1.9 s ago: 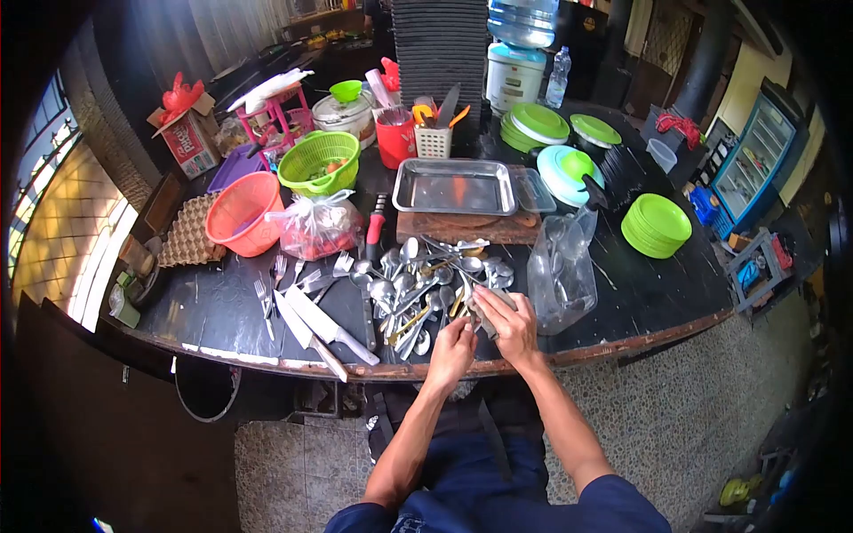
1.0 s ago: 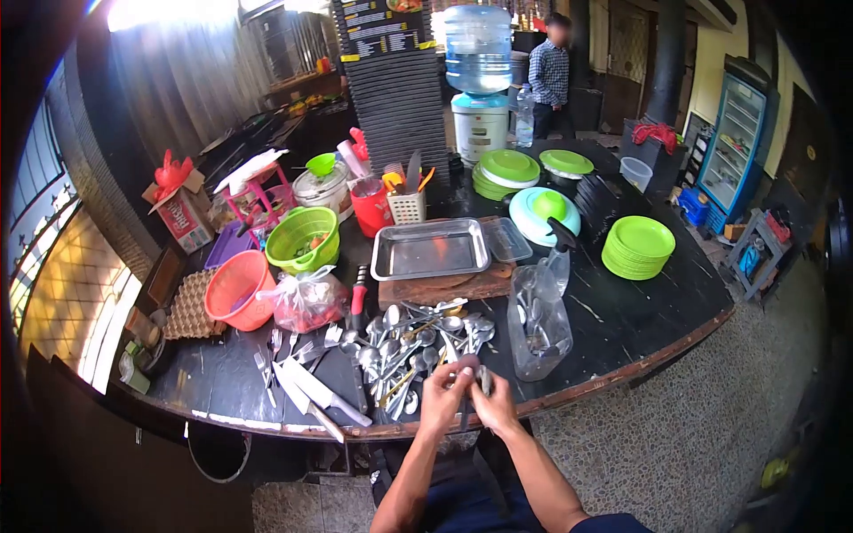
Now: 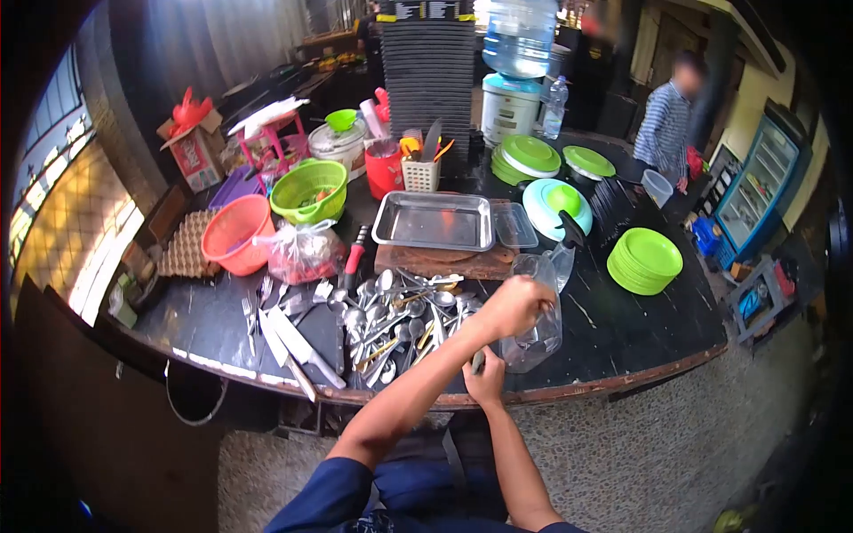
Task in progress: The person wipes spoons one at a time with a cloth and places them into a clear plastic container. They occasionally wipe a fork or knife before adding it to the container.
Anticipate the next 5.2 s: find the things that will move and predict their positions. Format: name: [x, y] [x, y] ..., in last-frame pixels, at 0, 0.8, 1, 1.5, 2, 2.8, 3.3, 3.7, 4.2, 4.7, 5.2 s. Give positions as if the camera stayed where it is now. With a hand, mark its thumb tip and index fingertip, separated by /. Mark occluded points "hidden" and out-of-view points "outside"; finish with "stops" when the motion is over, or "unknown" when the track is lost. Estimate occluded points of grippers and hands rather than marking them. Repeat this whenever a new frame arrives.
grey cloth: [477, 362] [473, 356] [472, 354] [470, 353] [473, 355] [429, 371] [445, 358] [438, 369] [444, 383] [430, 391] [415, 374]
metal spoon: hidden hidden hidden hidden [358, 248] [422, 388] [422, 356] [417, 373] [393, 354] [421, 385] [408, 356]
left hand: [535, 306]/[549, 304] [536, 327]/[550, 325] [497, 292]/[508, 278] [384, 287]/[379, 278] [357, 236]/[353, 232] [420, 357]/[429, 352] [424, 354]/[418, 356] [419, 349]/[421, 349] [388, 331]/[396, 332] [425, 349]/[431, 348] [416, 343]/[419, 335]
right hand: [464, 354]/[470, 349] [464, 355]/[470, 352] [460, 350]/[468, 347] [461, 350]/[466, 346] [460, 350]/[467, 346] [434, 365]/[420, 343] [435, 357]/[431, 349] [418, 369]/[420, 371] [436, 384]/[443, 376] [428, 390]/[419, 352] [476, 427]/[488, 416]

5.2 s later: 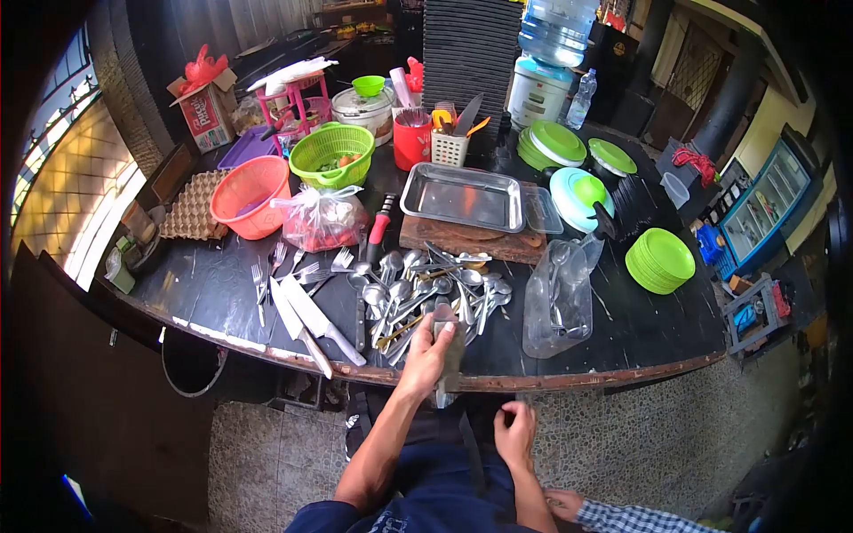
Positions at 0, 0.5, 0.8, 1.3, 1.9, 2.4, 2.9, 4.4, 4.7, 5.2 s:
grey cloth: [449, 354] [456, 356] [448, 354] [463, 332] [447, 316] [449, 327] [460, 337] [451, 368] [460, 381] [488, 340]
metal spoon: [443, 336] [442, 339] [443, 338] [445, 335] [443, 342] [438, 337] [437, 360] [429, 335] [404, 346] [459, 334]
left hand: [453, 323]/[455, 314] [451, 320]/[454, 309] [452, 324]/[455, 312] [446, 328]/[452, 313] [445, 336]/[447, 325] [435, 332]/[428, 335] [435, 319]/[434, 317] [419, 304]/[427, 302] [402, 305]/[405, 296] [465, 335]/[455, 344]
right hand: [497, 411]/[508, 400] [492, 416]/[509, 405] [474, 377]/[488, 352] [455, 319]/[461, 303] [457, 327]/[452, 310] [439, 322]/[437, 318] [440, 338]/[447, 326] [445, 372]/[447, 348] [461, 367]/[465, 351] [476, 327]/[482, 317]

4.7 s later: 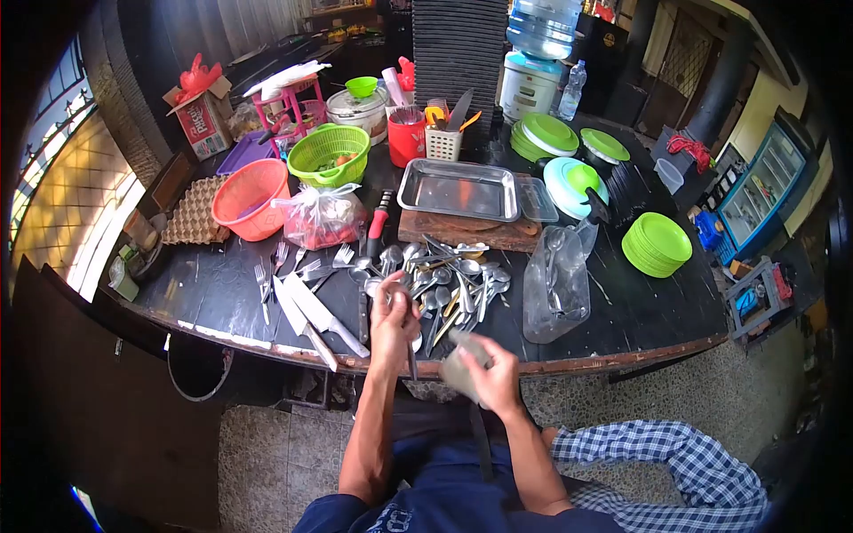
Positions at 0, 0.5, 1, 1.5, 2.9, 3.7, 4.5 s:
grey cloth: [462, 365] [488, 323] [476, 334] [479, 359] [499, 315] stops
metal spoon: [407, 333] [460, 320] [468, 335] [468, 344] [566, 238] hidden hidden
left hand: [403, 293]/[405, 285] [465, 320]/[456, 330] [463, 327]/[457, 331] [473, 326]/[471, 307] [548, 234]/[557, 231] [468, 265]/[477, 257] [469, 268]/[480, 258]
right hand: [462, 352]/[466, 336] [475, 310]/[481, 301] [469, 323]/[468, 320] [474, 321]/[468, 316] [494, 305]/[493, 309] stops

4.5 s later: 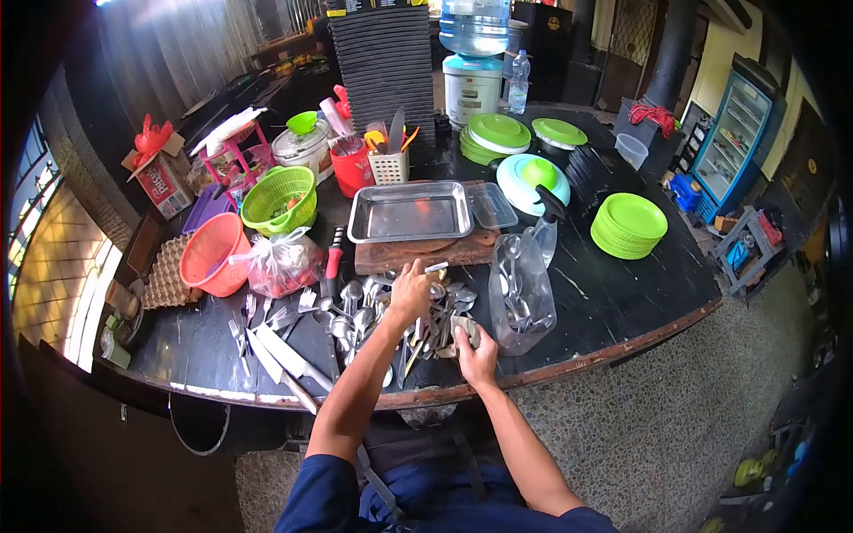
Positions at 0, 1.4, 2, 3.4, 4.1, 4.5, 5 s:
grey cloth: [464, 330] [425, 327] [400, 363] [436, 354] [409, 377] [409, 395] [413, 375]
metal spoon: [429, 269] [410, 356] [397, 383] [405, 353] [397, 367] [386, 363] [370, 349]
left hand: [428, 292]/[437, 280] [403, 328]/[417, 344] [365, 334]/[406, 360] [399, 353]/[393, 355] [393, 353]/[367, 345] [383, 341]/[383, 346] [358, 338]/[357, 350]
right hand: [459, 327]/[458, 329] [441, 339]/[421, 327] [406, 361]/[391, 343] [413, 356]/[419, 349] [393, 364]/[394, 353] [385, 389]/[393, 377] [407, 378]/[402, 355]

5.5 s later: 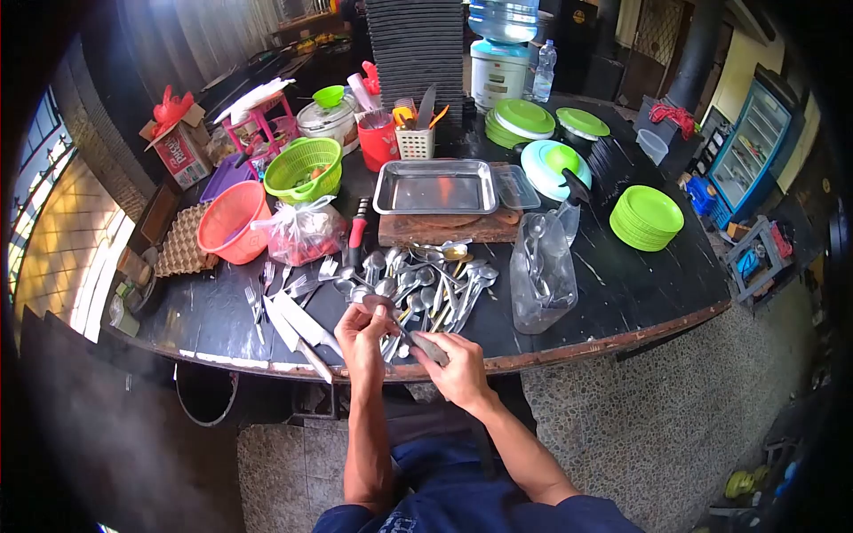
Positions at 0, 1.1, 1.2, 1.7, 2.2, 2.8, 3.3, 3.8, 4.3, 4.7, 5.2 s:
grey cloth: [429, 349] [479, 321] [478, 320] [480, 325] [467, 316] [471, 315] [448, 314] [426, 350] [433, 358] [472, 318] [447, 341]
metal spoon: [395, 321] [571, 243] [574, 246] [546, 269] hidden hidden hidden hidden hidden hidden hidden
metal spoon: hidden hidden hidden hidden hidden [367, 268] [427, 310] [410, 319] [411, 316] [413, 314] [428, 320]
left hand: [382, 304]/[382, 310] [575, 235]/[575, 229] [570, 240]/[572, 234] [546, 264]/[553, 256] [428, 280]/[420, 275] [370, 269]/[369, 270] [425, 323]/[426, 304] [394, 315]/[405, 312] [413, 313]/[419, 312] [417, 308]/[419, 313] [429, 316]/[418, 314]
right hand: [421, 353]/[421, 332] [463, 317]/[471, 309] [463, 317]/[471, 308] [463, 317]/[470, 311] [459, 315]/[466, 308] [462, 314]/[468, 307] [452, 308]/[457, 288] [427, 345]/[413, 323] [431, 349]/[419, 320] [467, 310]/[467, 290] [435, 321]/[437, 312]

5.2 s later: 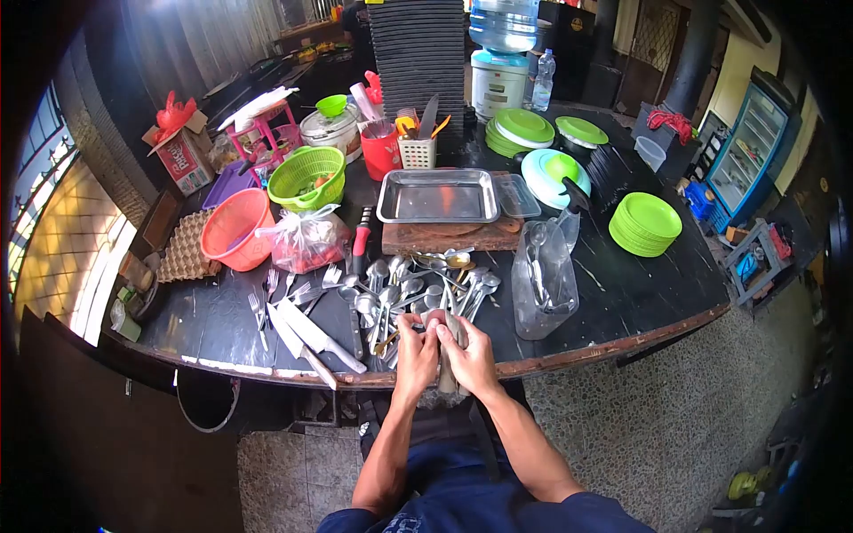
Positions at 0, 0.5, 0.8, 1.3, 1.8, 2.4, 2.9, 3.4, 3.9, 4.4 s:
grey cloth: [452, 346] [445, 371] [449, 378] [433, 332] [471, 356] [445, 337] [474, 327] [451, 346] [436, 367] [456, 346]
metal spoon: [433, 326] [429, 340] [415, 330] [420, 314] [424, 324] [444, 365] [431, 332] [437, 339] [421, 341] [429, 349]
left hand: [434, 323]/[422, 321] [423, 306]/[432, 304] [398, 301]/[406, 309] [418, 303]/[424, 305] [403, 291]/[409, 296] [441, 334]/[446, 313] [430, 318]/[430, 311] [436, 329]/[430, 311] [414, 314]/[412, 309] [399, 319]/[394, 308]
right hand: [440, 327]/[442, 318] [430, 361]/[434, 353] [431, 375]/[435, 368] [438, 341]/[432, 311] [455, 354]/[459, 340] [452, 344]/[442, 316] [469, 320]/[468, 305] [441, 340]/[443, 324] [426, 371]/[434, 359] [448, 351]/[451, 327]

